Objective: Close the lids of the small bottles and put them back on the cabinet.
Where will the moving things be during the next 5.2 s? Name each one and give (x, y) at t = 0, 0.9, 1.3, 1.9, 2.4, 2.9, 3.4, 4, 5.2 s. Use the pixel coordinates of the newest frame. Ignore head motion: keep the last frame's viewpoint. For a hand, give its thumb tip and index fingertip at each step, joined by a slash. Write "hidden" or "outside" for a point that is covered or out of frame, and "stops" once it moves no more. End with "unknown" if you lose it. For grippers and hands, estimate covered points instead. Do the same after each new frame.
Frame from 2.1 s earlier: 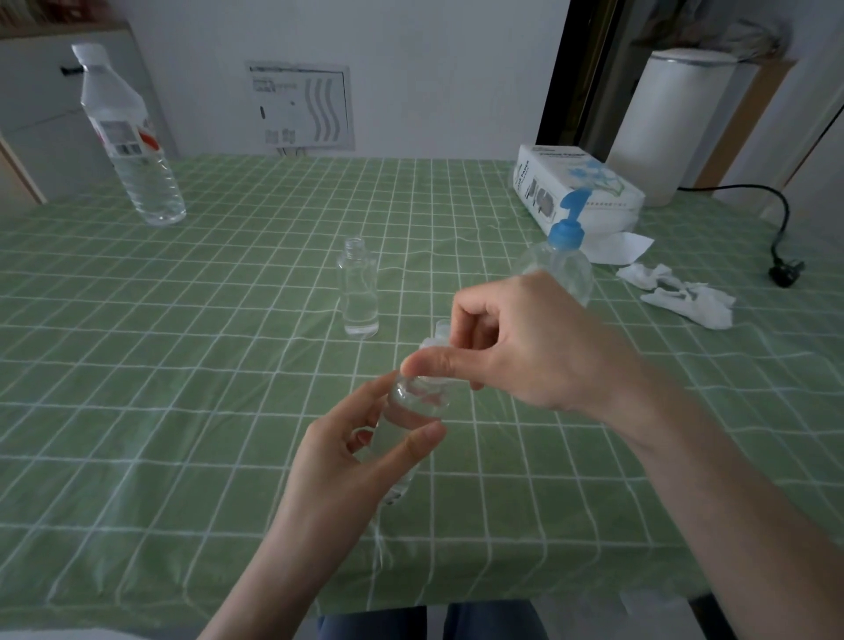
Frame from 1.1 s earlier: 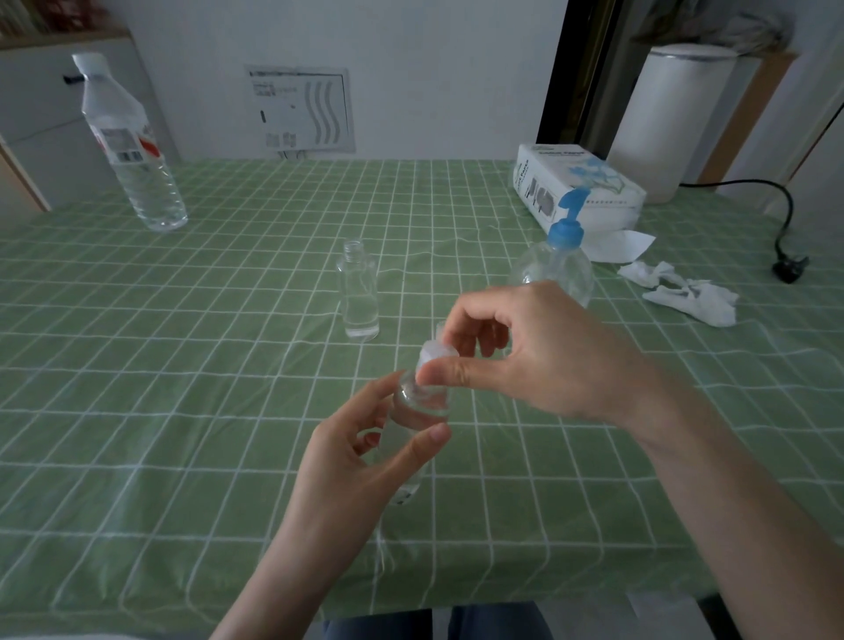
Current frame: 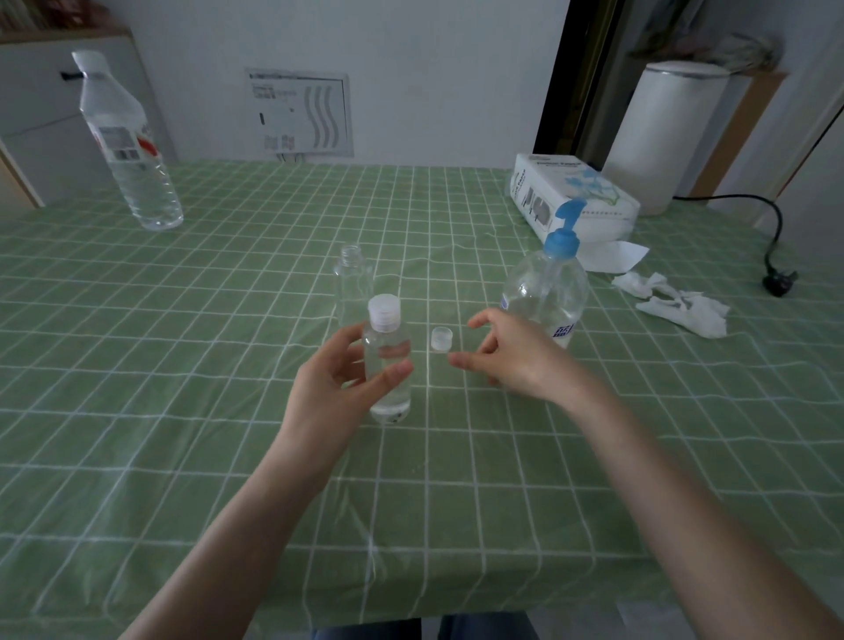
small clear plastic bottle: (353, 290) (353, 290) (351, 299) (305, 469) (377, 495) (382, 488) (395, 481) (393, 482) (379, 493)
small translucent white cap: (442, 339) (464, 373) (465, 382) (420, 404) (423, 395) (418, 392) (427, 391) (425, 389) (411, 386)
left hand: (413, 374)/(402, 330) (335, 316)/(308, 288) (366, 305)/(353, 289) (359, 452)/(354, 407) (416, 494)/(398, 428) (413, 494)/(392, 419) (425, 493)/(406, 423) (423, 494)/(405, 416) (417, 485)/(410, 419)
right hand: (439, 357)/(458, 318) (446, 379)/(460, 371) (442, 390)/(454, 373) (405, 418)/(415, 379) (426, 404)/(413, 358) (405, 403)/(398, 370) (402, 398)/(404, 375) (399, 409)/(411, 376) (380, 410)/(396, 373)

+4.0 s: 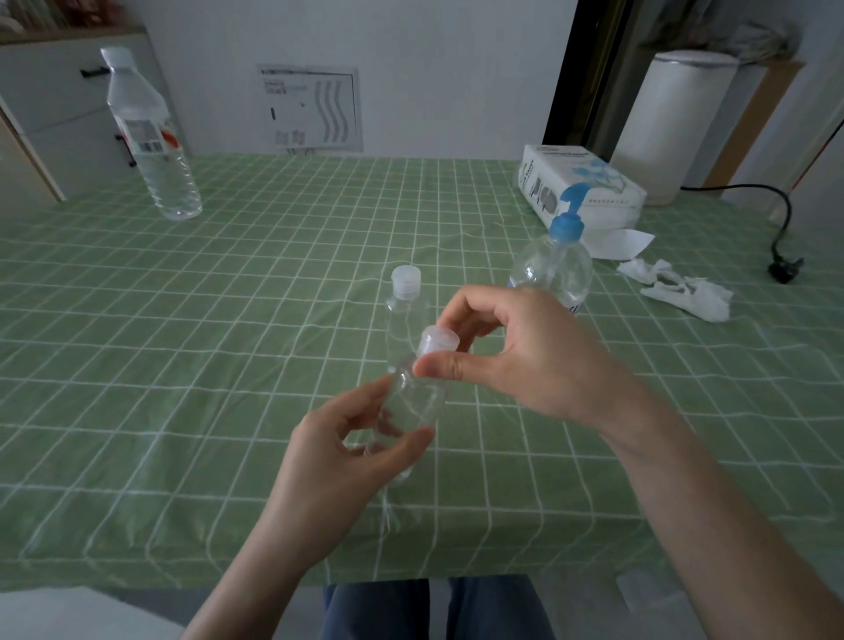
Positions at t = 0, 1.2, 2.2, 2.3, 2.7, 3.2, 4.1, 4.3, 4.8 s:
small clear plastic bottle: (405, 326) (405, 326) (405, 326) (405, 326) (405, 334) (404, 293) (563, 352) (547, 319) (417, 327)
small clear plastic bottle: (410, 412) (402, 411) (390, 405) (380, 394) (311, 365) (306, 298) (252, 350) (250, 337) (4, 480)
small translucent white cap: (406, 281) (406, 281) (406, 281) (406, 281) (409, 279) (424, 254) (569, 292) (546, 268) (408, 275)
small translucent white cap: (437, 344) (426, 339) (406, 330) (394, 321) (315, 292) (298, 262) (241, 337) (228, 329) outside
left hand: (434, 449)/(417, 384) (428, 439)/(422, 383) (420, 421)/(411, 379) (411, 411)/(406, 372) (341, 370)/(347, 341) (321, 329)/(328, 309) (264, 356)/(295, 390) (259, 353)/(287, 378) (43, 471)/(118, 478)
right hand: (412, 370)/(423, 344) (396, 368)/(409, 339) (385, 339)/(381, 326) (384, 325)/(386, 300) (373, 338)/(401, 287) (400, 300)/(401, 288) (543, 341)/(529, 357) (522, 313)/(513, 325) (396, 330)/(392, 352)

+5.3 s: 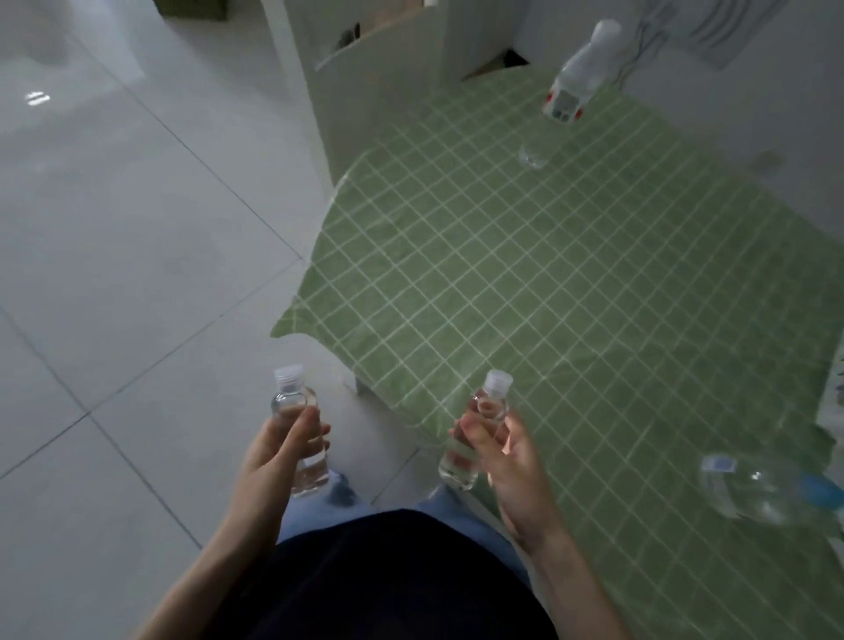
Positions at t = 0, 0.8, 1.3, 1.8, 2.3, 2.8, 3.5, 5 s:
small clear plastic bottle: (473, 437) (76, 303) outside outside outside outside outside outside
small clear plastic bottle: (301, 438) outside outside outside outside outside outside outside
small translucent white cap: (497, 383) (70, 244) outside outside outside outside outside outside
small translucent white cap: (289, 377) outside outside outside outside outside outside outside
left hand: (306, 413)/(321, 410) outside outside outside outside outside outside outside
right hand: (463, 425)/(458, 409) (56, 300)/(83, 295) outside outside outside outside outside outside

